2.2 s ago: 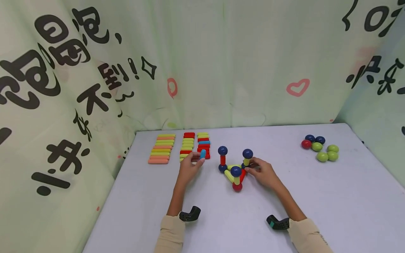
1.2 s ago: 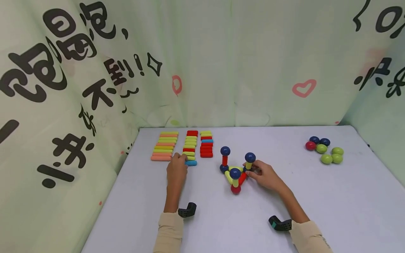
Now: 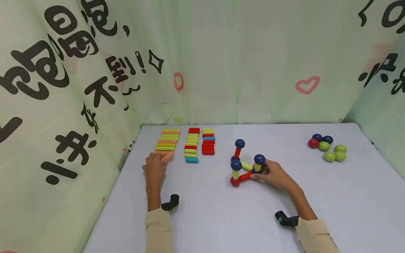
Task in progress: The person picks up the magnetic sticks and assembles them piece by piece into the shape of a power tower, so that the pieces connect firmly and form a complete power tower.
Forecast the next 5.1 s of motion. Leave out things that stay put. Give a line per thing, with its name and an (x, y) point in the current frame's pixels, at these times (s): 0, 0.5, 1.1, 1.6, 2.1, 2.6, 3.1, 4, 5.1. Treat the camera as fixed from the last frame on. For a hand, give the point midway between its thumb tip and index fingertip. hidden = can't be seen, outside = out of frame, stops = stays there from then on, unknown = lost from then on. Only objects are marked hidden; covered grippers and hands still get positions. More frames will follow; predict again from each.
magnetic stick and ball tower: (244, 167) (239, 168) (240, 168) (239, 169) (239, 169) (239, 169) (245, 163) (238, 181) (240, 180)
long orange magnetic stick: (166, 158) (216, 154) (231, 159) (233, 160) (232, 160) (233, 159) (240, 154) (232, 184) (234, 184)
long orange magnetic stick: (162, 153) (162, 153) (162, 153) (162, 153) (162, 153) (166, 153) (167, 157) (222, 154) (241, 170)
left hand: (173, 158) (222, 154) (235, 161) (235, 162) (230, 157) (176, 155) (172, 158) (227, 157) (236, 158)
right hand: (257, 171) (250, 175) (247, 165) (244, 164) (246, 171) (249, 174) (254, 170) (250, 176) (252, 175)

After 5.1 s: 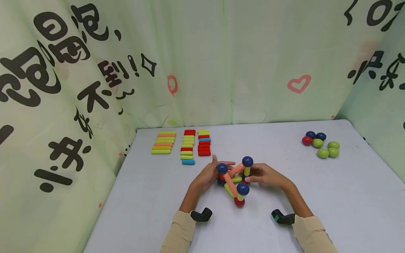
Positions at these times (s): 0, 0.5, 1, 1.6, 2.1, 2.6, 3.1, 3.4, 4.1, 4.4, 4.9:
magnetic stick and ball tower: (236, 180) (236, 180) (237, 178) (236, 178) (234, 180) (229, 186) stops
long orange magnetic stick: (230, 184) (230, 185) (231, 182) (232, 184) (237, 185) (238, 183) (238, 182) (238, 182) (238, 182) (238, 182) (239, 188)
long orange magnetic stick: (236, 170) (235, 170) (235, 169) (233, 168) (225, 170) (222, 191) stops
long yellow magnetic stick: (161, 152) (161, 152) (161, 151) (161, 160) (173, 143) (216, 161) (220, 167) (221, 170) (225, 173) (225, 173) (228, 175)
left hand: (232, 158) (195, 148) (173, 153) (168, 156) (183, 141) (222, 153) (227, 160) (229, 162) (228, 161) (208, 150) (196, 161)
right hand: (248, 174) (250, 175) (247, 181) (243, 181) (245, 182) (243, 177) (242, 173) (240, 171) (241, 173) (242, 177) (242, 182)

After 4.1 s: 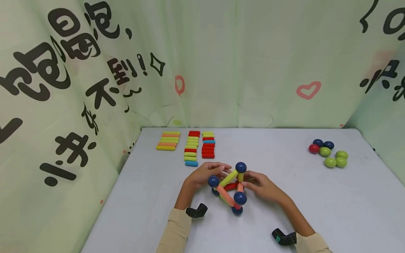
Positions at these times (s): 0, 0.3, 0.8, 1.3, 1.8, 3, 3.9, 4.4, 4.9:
magnetic stick and ball tower: (231, 190) (231, 190) (232, 192) (234, 184) (236, 184) (236, 183) (239, 176) stops
short blue magnetic stick: (192, 164) (192, 164) (193, 164) (201, 155) (223, 155) (238, 168) (244, 162) stops
long orange magnetic stick: (225, 195) (225, 196) (223, 196) (224, 182) (225, 182) (226, 180) (230, 167) (231, 166) hidden
long yellow magnetic stick: (228, 179) (228, 179) (232, 181) (237, 174) (237, 174) (237, 174) (242, 170) stops
short yellow magnetic stick: (190, 159) (190, 159) (190, 159) (190, 159) (190, 159) (190, 159) (202, 157) (226, 163) (230, 166)
left hand: (232, 166) (212, 154) (199, 163) (208, 156) (228, 153) (226, 153) (208, 157) (232, 161) (236, 163)
right hand: (244, 179) (245, 184) (245, 189) (249, 186) (254, 174) (249, 185) (250, 183) stops

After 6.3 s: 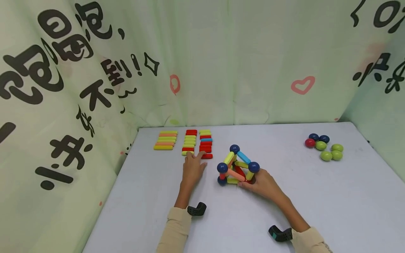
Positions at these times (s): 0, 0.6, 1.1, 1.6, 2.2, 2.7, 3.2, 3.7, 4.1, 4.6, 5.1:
magnetic stick and ball tower: (237, 169) (237, 169) (237, 168) (235, 168) (234, 168) (234, 168) (233, 172) (228, 180) (227, 182) (227, 182) (233, 175)
short blue magnetic stick: (244, 157) (243, 157) (243, 157) (240, 158) (241, 158) (241, 158) (238, 160) (232, 166) (230, 168) (230, 168) (238, 162)
long orange magnetic stick: (235, 175) (235, 174) (235, 175) (235, 176) (234, 175) (234, 175) (234, 178) (231, 185) (230, 188) (230, 188) (235, 181)
long yellow magnetic stick: (242, 164) (241, 164) (242, 164) (239, 163) (236, 163) (236, 162) (235, 166) (229, 173) (228, 174) (228, 174) (235, 169)
short yellow magnetic stick: (229, 158) (229, 158) (230, 154) (228, 156) (227, 157) (228, 158) (225, 162) (220, 170) (218, 173) (218, 172) (225, 165)
short red magnetic stick: (207, 156) (221, 152) (232, 161) (235, 168) (234, 167) (235, 167) (235, 172) (231, 178) (229, 181) (229, 181) (236, 174)
short yellow magnetic stick: (185, 153) (185, 153) (185, 153) (185, 153) (185, 153) (188, 157) (196, 160) (215, 149) (220, 153) (219, 152) (228, 146)
left hand: (212, 158) (227, 153) (236, 162) (238, 167) (214, 153) (197, 156) (206, 159) (222, 144) (228, 149) (219, 146) (212, 155)
right hand: (247, 177) (246, 176) (249, 175) (245, 177) (246, 180) (246, 179) (245, 180) (241, 186) (238, 186) (237, 186) (244, 182)

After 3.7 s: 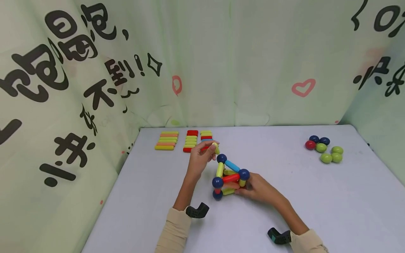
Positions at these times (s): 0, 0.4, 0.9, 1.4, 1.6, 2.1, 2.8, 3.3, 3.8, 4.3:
magnetic stick and ball tower: (228, 180) (227, 182) (227, 182) (233, 175) (235, 173) (238, 168) (239, 167) (238, 168) (241, 158) (239, 159)
short blue magnetic stick: (232, 167) (231, 168) (230, 168) (238, 163) (240, 161) (244, 157) (244, 157) (245, 157) (249, 150) (248, 153)
long orange magnetic stick: (231, 186) (230, 188) (230, 188) (235, 182) (236, 179) (239, 175) (239, 175) (239, 174) (239, 164) (235, 163)
long yellow magnetic stick: (230, 173) (228, 175) (228, 174) (235, 169) (237, 167) (241, 163) (241, 162) (241, 162) hidden hidden
short yellow magnetic stick: (220, 170) (218, 173) (218, 172) (226, 165) (227, 163) (231, 157) (233, 156) (233, 156) (237, 147) (238, 146)
short red magnetic stick: (231, 179) (229, 181) (229, 181) (236, 174) (238, 172) (240, 168) (240, 167) (240, 167) (241, 157) (236, 155)
short yellow magnetic stick: (216, 149) (220, 152) (220, 152) (229, 146) (232, 144) (237, 140) (238, 140) (238, 140) (248, 132) (252, 135)
short red magnetic stick: hidden hidden hidden (208, 151) (208, 156) (214, 152) (228, 158) (227, 157) (230, 144) (227, 139)
short red magnetic stick: (187, 150) (187, 150) (187, 150) (187, 150) (187, 150) (187, 150) (187, 150) (187, 150) (190, 150) (200, 162)
left hand: (223, 144) (229, 149) (219, 146) (213, 156) (214, 157) (221, 150) (234, 156) (228, 152) (196, 150) (207, 162)
right hand: (241, 186) (239, 187) (237, 187) (244, 182) (246, 180) (248, 176) (248, 174) (248, 175) (250, 168) (245, 172)

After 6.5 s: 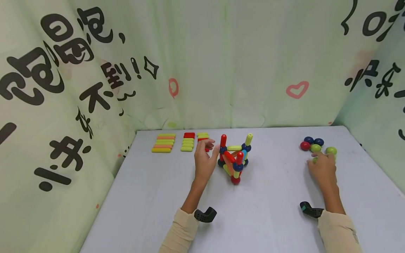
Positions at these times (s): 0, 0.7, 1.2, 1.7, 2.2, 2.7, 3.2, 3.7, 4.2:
long orange magnetic stick: (229, 164) (229, 164) (229, 165) (229, 165) (234, 172) (236, 171) (241, 170) stops
short red magnetic stick: (230, 157) (230, 157) (229, 157) (229, 157) (232, 162) (235, 162) (239, 161) stops
short yellow magnetic stick: (249, 139) (249, 140) (248, 140) (248, 141) (246, 141) (243, 139) (238, 137) (238, 137) (235, 138)
short red magnetic stick: (223, 141) (223, 141) (223, 141) (223, 140) (223, 147) (223, 150) (226, 152) (226, 152) (228, 155)
short red magnetic stick: (239, 158) (239, 159) (239, 158) (239, 158) (246, 161) (250, 159) (254, 154) stops
green magnetic ball: (318, 160) (269, 137) (250, 131) (250, 131) (248, 132) (245, 130) (240, 128) (240, 128) (237, 129)
red magnetic ball: (305, 145) (305, 145) (305, 145) (305, 145) (304, 146) (295, 150) (271, 141) (257, 144) (257, 143)
left hand: (222, 143) (225, 147) (225, 146) (227, 147) (234, 156) (235, 158) (237, 158) stops
right hand: (313, 159) (272, 135) (254, 131) (264, 141) (302, 143) (295, 149) (271, 140) (256, 143) (259, 156)

